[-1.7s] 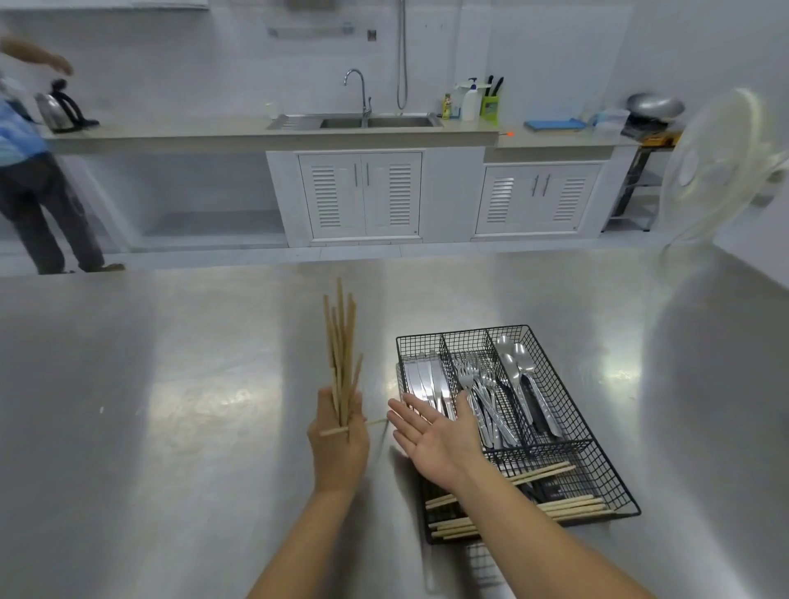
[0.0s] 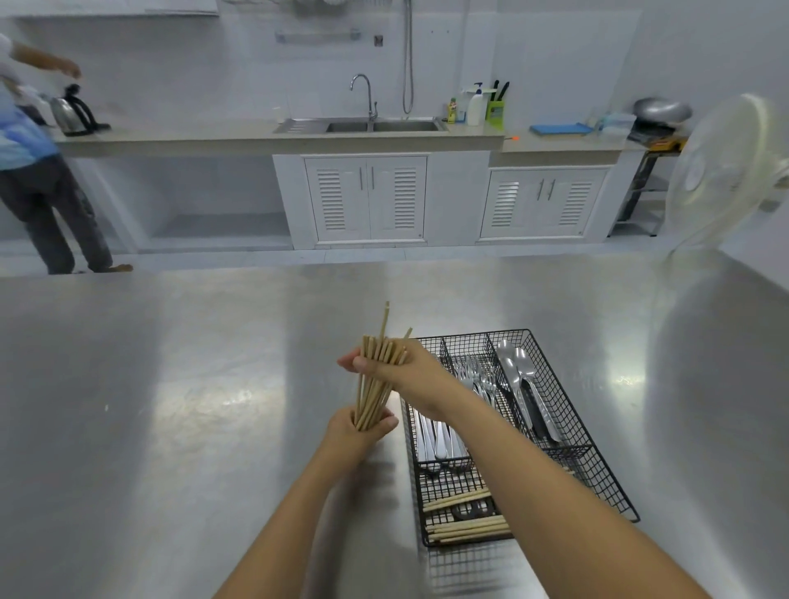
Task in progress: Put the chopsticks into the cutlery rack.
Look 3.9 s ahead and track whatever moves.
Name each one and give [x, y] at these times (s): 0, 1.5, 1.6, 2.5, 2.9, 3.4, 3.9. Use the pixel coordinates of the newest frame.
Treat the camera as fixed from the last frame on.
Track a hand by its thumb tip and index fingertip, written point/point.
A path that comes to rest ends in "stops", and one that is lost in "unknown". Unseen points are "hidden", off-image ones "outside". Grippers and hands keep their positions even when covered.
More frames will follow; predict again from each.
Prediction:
bundle of wooden chopsticks: [375, 388] [394, 384] [423, 374] [516, 482] [520, 488] [511, 494] [511, 494]
right hand: [357, 365]/[346, 362] [379, 385]/[370, 379] [413, 374]/[404, 368] [581, 477]/[571, 468] [584, 465]/[560, 462] [597, 438]/[595, 428] [592, 447]/[581, 427]

